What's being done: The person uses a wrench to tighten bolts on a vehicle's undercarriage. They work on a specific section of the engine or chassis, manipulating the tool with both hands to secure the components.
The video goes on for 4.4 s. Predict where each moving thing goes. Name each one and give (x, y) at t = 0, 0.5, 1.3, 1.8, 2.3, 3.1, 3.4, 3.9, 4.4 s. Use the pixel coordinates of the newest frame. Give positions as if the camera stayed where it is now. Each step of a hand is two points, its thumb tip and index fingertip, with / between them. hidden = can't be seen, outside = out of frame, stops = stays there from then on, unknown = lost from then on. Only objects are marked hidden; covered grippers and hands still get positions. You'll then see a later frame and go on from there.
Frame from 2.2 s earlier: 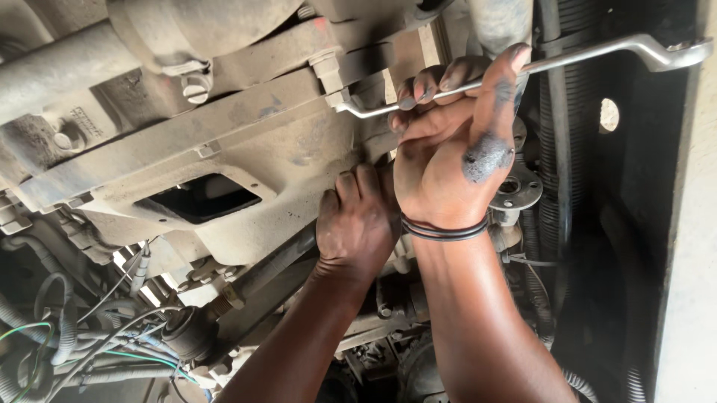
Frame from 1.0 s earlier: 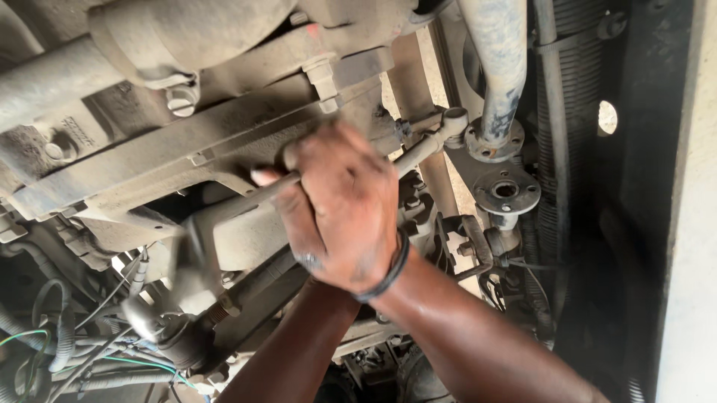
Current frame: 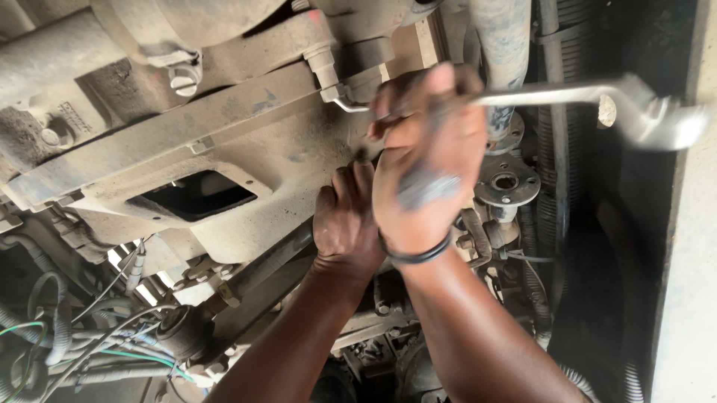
silver offset ring wrench: (499, 98) (191, 266) (496, 81) (498, 94) (492, 145) (512, 77) (490, 103) (502, 105) (216, 260)
left hand: (380, 193)/(365, 174) (380, 171)/(364, 177) (384, 201)/(374, 183) (383, 196)/(374, 188) (382, 188)/(372, 186) (385, 201)/(375, 182) (382, 196)/(375, 185) (384, 198)/(376, 184) (379, 194)/(373, 181)
right hand: (403, 116)/(399, 90) (220, 261)/(230, 250) (484, 74)/(452, 98) (482, 85)/(450, 109) (375, 122)/(381, 110) (527, 80)/(463, 110) (523, 84)/(482, 99) (459, 114)/(428, 128) (229, 256)/(255, 245)

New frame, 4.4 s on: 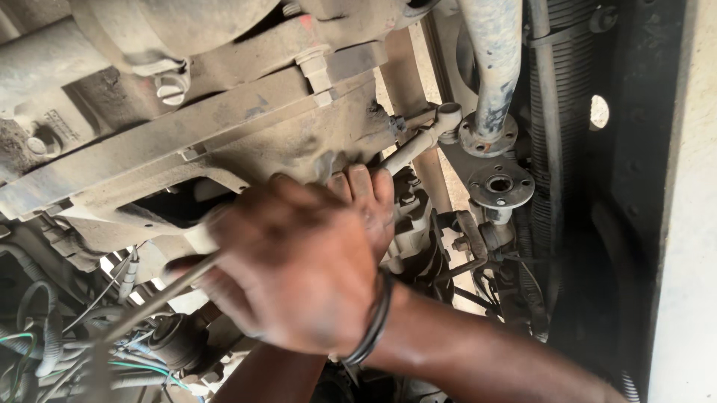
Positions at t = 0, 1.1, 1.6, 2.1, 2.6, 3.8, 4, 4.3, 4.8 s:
silver offset ring wrench: (207, 263) (491, 96) (307, 213) (183, 251) (477, 99) (201, 200) (211, 198) (208, 223) (488, 90)
hex bolt: (324, 97) (323, 104) (310, 96) (310, 96) (318, 103) (310, 89) (315, 93) (315, 101) (319, 102)
left hand: (373, 195)/(366, 182) (325, 138)/(333, 120) (277, 143)/(325, 136) (293, 116)/(334, 116) (307, 125)/(336, 120) (282, 116)/(339, 112) (275, 117)/(346, 123) (267, 125)/(324, 115) (305, 133)/(342, 115)
right hand: (221, 258)/(248, 247) (477, 83)/(450, 85) (239, 208)/(285, 166) (175, 213)/(192, 208) (510, 77)/(468, 105) (151, 257)/(163, 252) (122, 251)/(159, 252) (160, 282)/(183, 235) (603, 74)/(528, 92)

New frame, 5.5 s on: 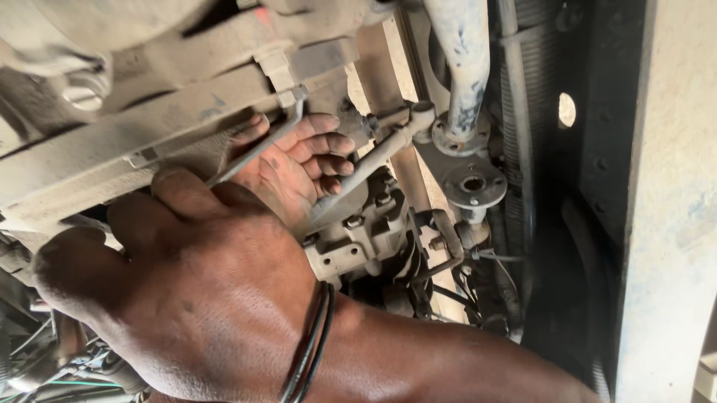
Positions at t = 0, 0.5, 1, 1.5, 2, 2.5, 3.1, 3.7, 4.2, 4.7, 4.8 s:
silver offset ring wrench: (179, 207) (191, 220) (426, 188) (466, 117) (159, 176) (169, 205) (160, 249) (462, 95) (188, 221) (464, 80) (464, 85)
left hand: (255, 111)/(330, 120) (245, 106)/(334, 117) (257, 124)/(329, 124) (259, 132)/(319, 115) (251, 102)/(329, 104) (257, 114)/(332, 116) (256, 120)/(325, 120) (261, 117)/(332, 120) (251, 115)/(314, 119) (257, 129)/(329, 117) (264, 124)/(333, 118)
right hand: (90, 304)/(104, 274) (115, 304)/(148, 236) (350, 197)/(348, 144) (388, 146)/(448, 56) (79, 266)/(134, 201) (98, 300)/(144, 216) (88, 342)/(141, 257) (562, 122)/(443, 116) (132, 300)/(174, 216) (409, 179)/(351, 129) (556, 125)/(454, 109)

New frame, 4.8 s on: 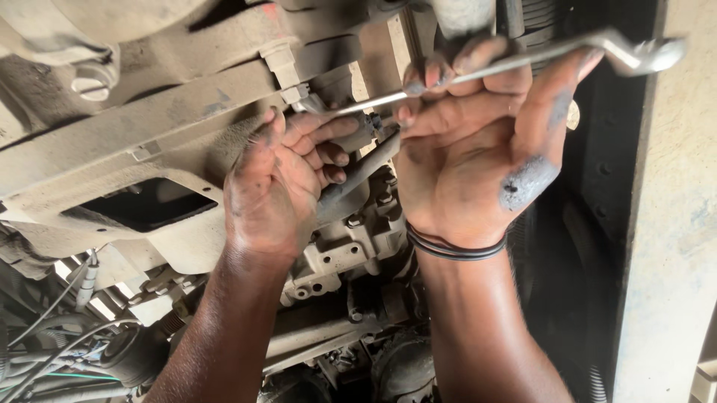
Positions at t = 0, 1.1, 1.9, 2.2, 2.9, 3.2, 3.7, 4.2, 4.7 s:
silver offset ring wrench: (476, 75) (187, 254) (469, 86) (201, 212) (460, 180) (470, 70) (462, 159) (176, 217) (475, 76)
left hand: (266, 118)/(337, 112) (257, 112)/(319, 118) (270, 118)/(338, 108) (257, 103)/(334, 112) (268, 114)/(339, 115) (269, 102)/(340, 106) (265, 105)/(330, 100) (273, 100)/(323, 100) (288, 122)/(330, 114)
right hand: (574, 118)/(464, 101) (98, 294)/(139, 278) (537, 63)/(465, 85) (179, 236)/(217, 210) (457, 108)/(396, 114) (555, 64)/(488, 52) (330, 185)/(339, 174) (130, 257)/(139, 245) (558, 55)/(473, 88)

